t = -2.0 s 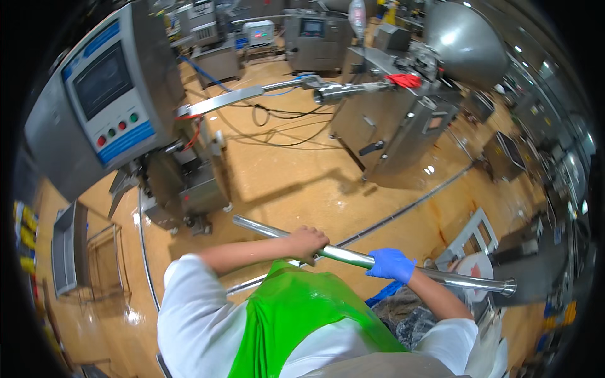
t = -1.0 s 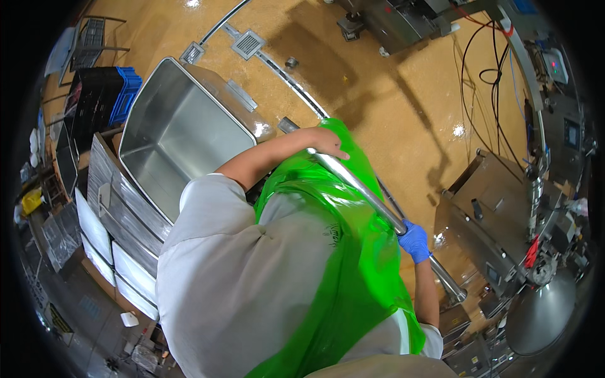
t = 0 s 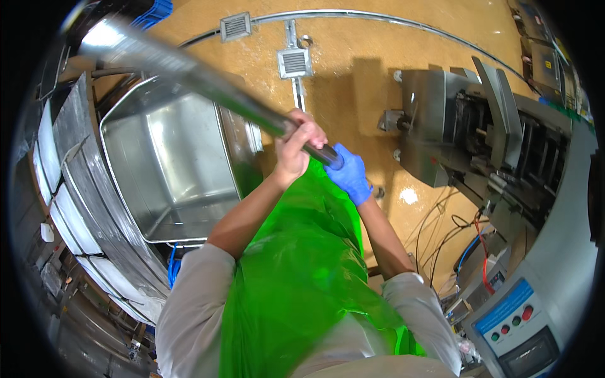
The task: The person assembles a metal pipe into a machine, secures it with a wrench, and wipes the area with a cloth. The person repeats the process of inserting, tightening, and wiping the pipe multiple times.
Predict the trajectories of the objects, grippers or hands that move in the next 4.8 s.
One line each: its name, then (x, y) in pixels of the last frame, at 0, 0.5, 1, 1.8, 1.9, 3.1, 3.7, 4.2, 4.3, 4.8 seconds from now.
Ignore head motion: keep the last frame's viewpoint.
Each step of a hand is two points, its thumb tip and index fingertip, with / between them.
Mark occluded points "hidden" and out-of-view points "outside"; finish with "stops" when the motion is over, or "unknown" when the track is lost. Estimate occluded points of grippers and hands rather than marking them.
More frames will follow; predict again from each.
long stainless steel pipe: (317, 148) (234, 54) (256, 118) (254, 241) (255, 250) outside outside outside outside (395, 370)
threaded steel ring nut: (304, 42) (304, 42) (297, 44) (215, 31) (193, 40) (142, 131) hidden outside outside outside
left hand: (307, 126)/(306, 128) (185, 65)/(183, 78) (245, 111)/(239, 121) (268, 219)/(267, 223) (268, 226)/(267, 230) outside outside outside outside (387, 368)/(393, 366)
right hand: (325, 164)/(331, 154) (281, 51)/(278, 41) (302, 55)/(302, 54) (236, 26)/(228, 31) (214, 37)/(207, 42) (141, 125)/(149, 117) unknown

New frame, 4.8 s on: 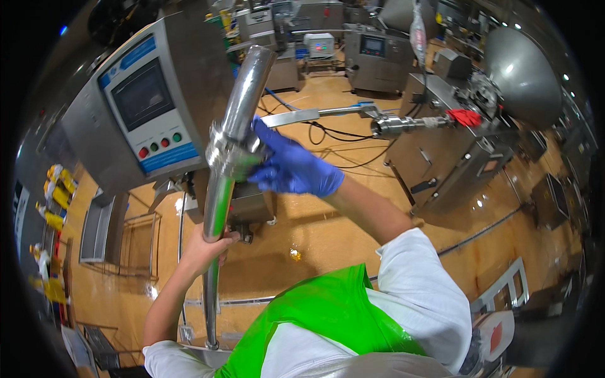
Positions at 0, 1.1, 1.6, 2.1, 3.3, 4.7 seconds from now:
long stainless steel pipe: (213, 236) (295, 194) (311, 220) (289, 220) (258, 239) (293, 183)
threaded steel ring nut: (233, 151) (308, 191) (302, 230) (292, 251) (333, 193) (375, 137)
left hand: (232, 241)/(224, 235) (322, 218)/(306, 174) (309, 248)/(294, 220) (298, 259)/(289, 237) (132, 303)/(142, 297) (195, 234)/(202, 238)
right hand: (258, 123)/(239, 145) (306, 130)/(308, 121) unknown

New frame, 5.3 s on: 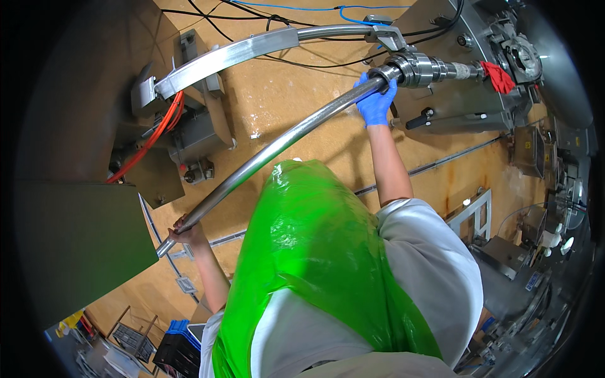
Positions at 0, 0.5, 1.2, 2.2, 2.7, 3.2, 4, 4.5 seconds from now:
long stainless steel pipe: (265, 156) (267, 159) (267, 160) (231, 178) (231, 178) (250, 165) (270, 151) (266, 140)
threaded steel ring nut: (384, 77) (386, 77) (394, 73) hidden hidden (396, 69) (391, 75) (392, 75)
left hand: (166, 229)/(174, 230) (171, 233)/(179, 235) (169, 236)/(177, 238) (168, 218)/(176, 217) (168, 220)/(176, 218) (167, 231)/(174, 227) (162, 239)/(169, 240) (159, 216)/(166, 216)
right hand: (394, 81)/(372, 72) (398, 80)/(376, 72) (399, 74)/(387, 68) (367, 59)/(352, 56) (334, 48)/(320, 48) (393, 57)/(380, 54) (401, 86)/(380, 73) (402, 82)/(382, 67)

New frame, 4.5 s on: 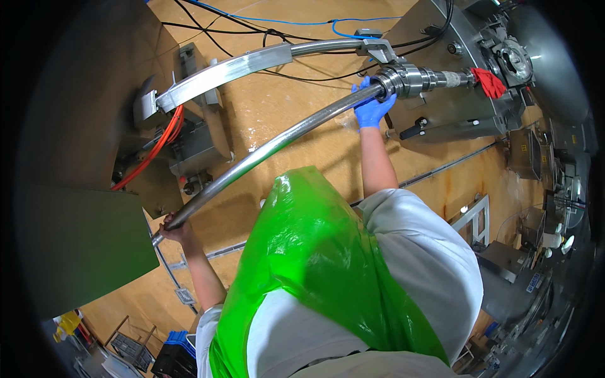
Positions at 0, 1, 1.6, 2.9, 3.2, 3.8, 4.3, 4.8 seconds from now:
long stainless steel pipe: (262, 153) (273, 154) (224, 201) (224, 201) (224, 201) (224, 201) (224, 201) (218, 198)
white plastic collar: hidden hidden hidden (299, 318) (314, 326) (266, 337) (192, 277) (165, 239)
left hand: (159, 226)/(166, 226) (166, 232)/(175, 230) (189, 261)/(194, 250) (303, 315)/(300, 323) (314, 325)/(318, 328) (276, 341)/(249, 341) (185, 292)/(188, 274) (156, 245)/(164, 244)
right hand: (394, 93)/(374, 79) (385, 76)/(379, 76) (233, 131)/(222, 120) (289, 270)/(282, 272) (300, 295)/(290, 294) (261, 339)/(255, 328) (185, 264)/(169, 249) (200, 215)/(199, 202)

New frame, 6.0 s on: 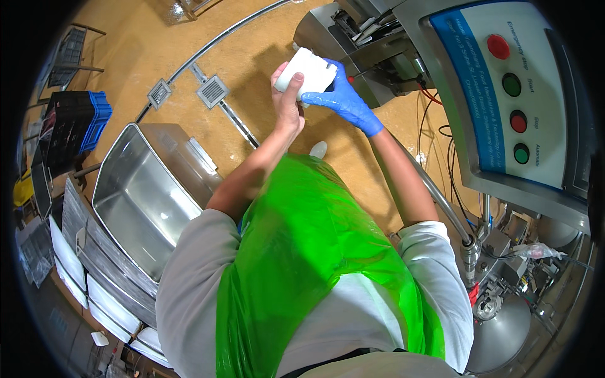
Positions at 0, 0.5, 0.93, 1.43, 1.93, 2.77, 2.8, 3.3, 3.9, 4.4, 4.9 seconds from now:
long stainless steel pipe: (408, 161) (414, 166) (414, 164) (420, 173) (417, 170) (426, 168) (428, 163) (445, 136) (446, 129) (452, 117) (451, 157)
white plastic collar: (306, 76) (293, 78) (340, 93) (347, 98) (338, 98) (350, 81) (354, 78) (389, 48) (397, 48) (409, 40) (409, 40)
left hand: (296, 74)/(287, 68) (285, 68)/(285, 71) (342, 86)/(324, 89) (346, 93)/(331, 96) (335, 91)/(326, 92) (358, 81)/(335, 84) (363, 75)/(337, 77) (399, 42)/(369, 47) (408, 40)/(376, 43) (396, 73)/(389, 70) (312, 112)/(310, 111)
right hand: (306, 99)/(323, 63) (342, 115)/(359, 75) (364, 132)/(378, 119) (341, 118)/(360, 94) (333, 122)/(355, 90) (389, 137)/(401, 135) (393, 134)/(405, 134) (418, 108)/(427, 109) (423, 104)/(433, 104) (434, 94)/(445, 88) (435, 173)/(438, 170)

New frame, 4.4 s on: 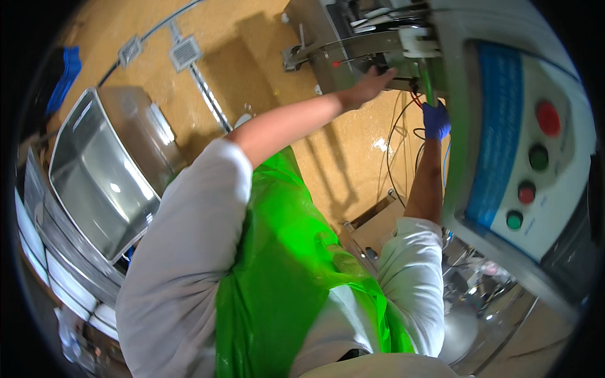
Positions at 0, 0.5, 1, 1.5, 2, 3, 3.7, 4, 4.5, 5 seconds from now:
long stainless steel pipe: (436, 128) (424, 168) (424, 168) (418, 170) (417, 168) (419, 176) stops
left hand: (393, 73)/(384, 66) (284, 95)/(283, 93) (407, 184)/(421, 179) (411, 189)/(420, 176) (415, 190)/(419, 180) (418, 188)/(421, 178) (418, 188)/(421, 179) (416, 191)/(420, 179) (414, 192)/(418, 182) (415, 193)/(419, 185)
right hand: (424, 102)/(437, 98) (406, 183)/(408, 180) (420, 242)/(418, 231) (424, 238)/(416, 234) (422, 238)/(421, 233) (423, 241)/(422, 234) (426, 242)/(424, 236) (420, 244)/(422, 235) (424, 244)/(422, 238) (420, 251)/(422, 239)

